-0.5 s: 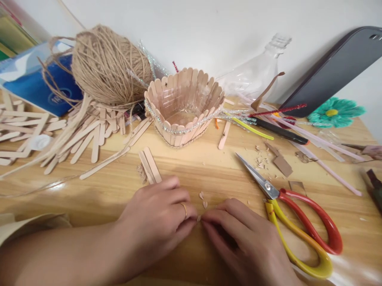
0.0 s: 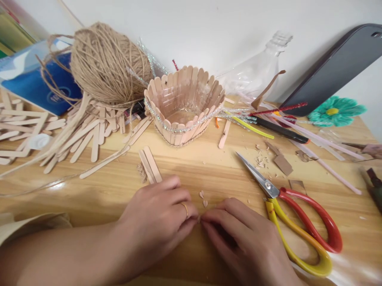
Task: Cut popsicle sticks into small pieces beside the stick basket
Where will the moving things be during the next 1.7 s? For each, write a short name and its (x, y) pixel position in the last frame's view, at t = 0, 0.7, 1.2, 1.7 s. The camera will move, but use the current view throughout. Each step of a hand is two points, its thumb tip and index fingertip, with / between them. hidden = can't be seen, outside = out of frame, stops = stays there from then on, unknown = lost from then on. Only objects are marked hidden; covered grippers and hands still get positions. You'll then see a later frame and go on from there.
tiny wood chip: (199, 218) (202, 220) (202, 215) (202, 209)
left hand: (196, 209)/(193, 219) (196, 209)/(197, 220) (195, 206)/(198, 222) (204, 195)/(206, 201)
right hand: (210, 218)/(203, 225) (215, 216)/(207, 220) (227, 212)/(221, 222) (245, 211)/(241, 218)

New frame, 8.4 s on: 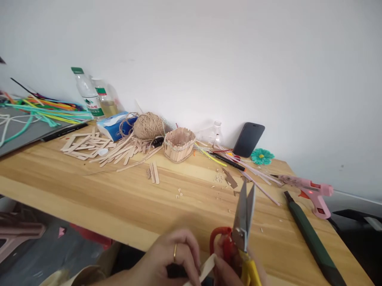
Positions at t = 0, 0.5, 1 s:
wooden popsicle stick: (204, 272) (201, 284) (202, 251)
left hand: outside (205, 268)/(203, 280) (202, 257)/(196, 272)

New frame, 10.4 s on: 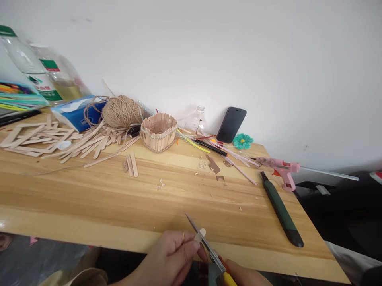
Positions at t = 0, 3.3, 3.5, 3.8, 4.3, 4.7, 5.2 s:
red and yellow scissors: hidden hidden (230, 174) (217, 161) (214, 162) (213, 161) (210, 158)
wooden popsicle stick: (196, 241) (154, 164) stops
rounded popsicle stick tip: (202, 232) (186, 96) (189, 166) (194, 161) (190, 163) (189, 168) (189, 169)
left hand: (204, 236)/(205, 260) (188, 92)/(187, 97) (195, 162)/(186, 166) (198, 160)/(190, 163) (193, 160)/(189, 165) (192, 167)/(187, 171) (188, 168)/(184, 168)

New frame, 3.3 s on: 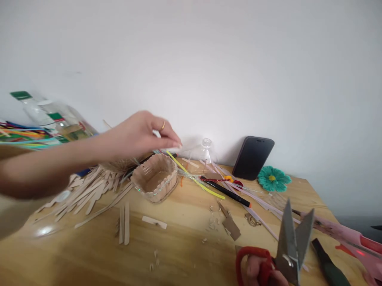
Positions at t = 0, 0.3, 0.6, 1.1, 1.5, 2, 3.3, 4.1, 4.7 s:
red and yellow scissors: hidden outside (225, 264) (221, 254) (218, 260) (215, 247) (198, 245) (215, 248) (211, 246)
rounded popsicle stick tip: (175, 149) (174, 285) (187, 255) (184, 252) (180, 269) (181, 264) (175, 257) (179, 246) (176, 243)
left hand: (176, 146)/(177, 148) (180, 285)/(172, 276) (191, 261)/(183, 255) (184, 258)/(181, 257) (181, 279)/(177, 275) (178, 268)/(174, 263) (174, 259)/(179, 256) (177, 250)/(179, 250) (176, 242)/(175, 240)

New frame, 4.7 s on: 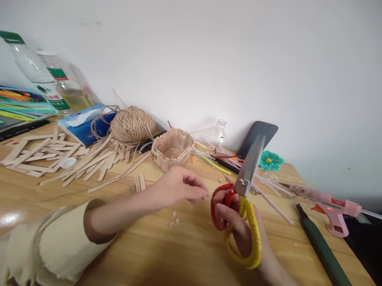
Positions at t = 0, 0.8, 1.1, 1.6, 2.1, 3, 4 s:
red and yellow scissors: (241, 197) (222, 208) (223, 208) (222, 207) (223, 208) (222, 211) (225, 212)
rounded popsicle stick tip: (208, 196) (203, 171) stops
left hand: (209, 195)/(206, 195) (204, 171)/(200, 173) stops
right hand: (214, 204)/(218, 211) (210, 227)/(203, 216) (210, 225)/(206, 222) (218, 225)/(207, 221) (213, 226)/(207, 220) (211, 224)/(218, 230) (216, 231)/(217, 237)

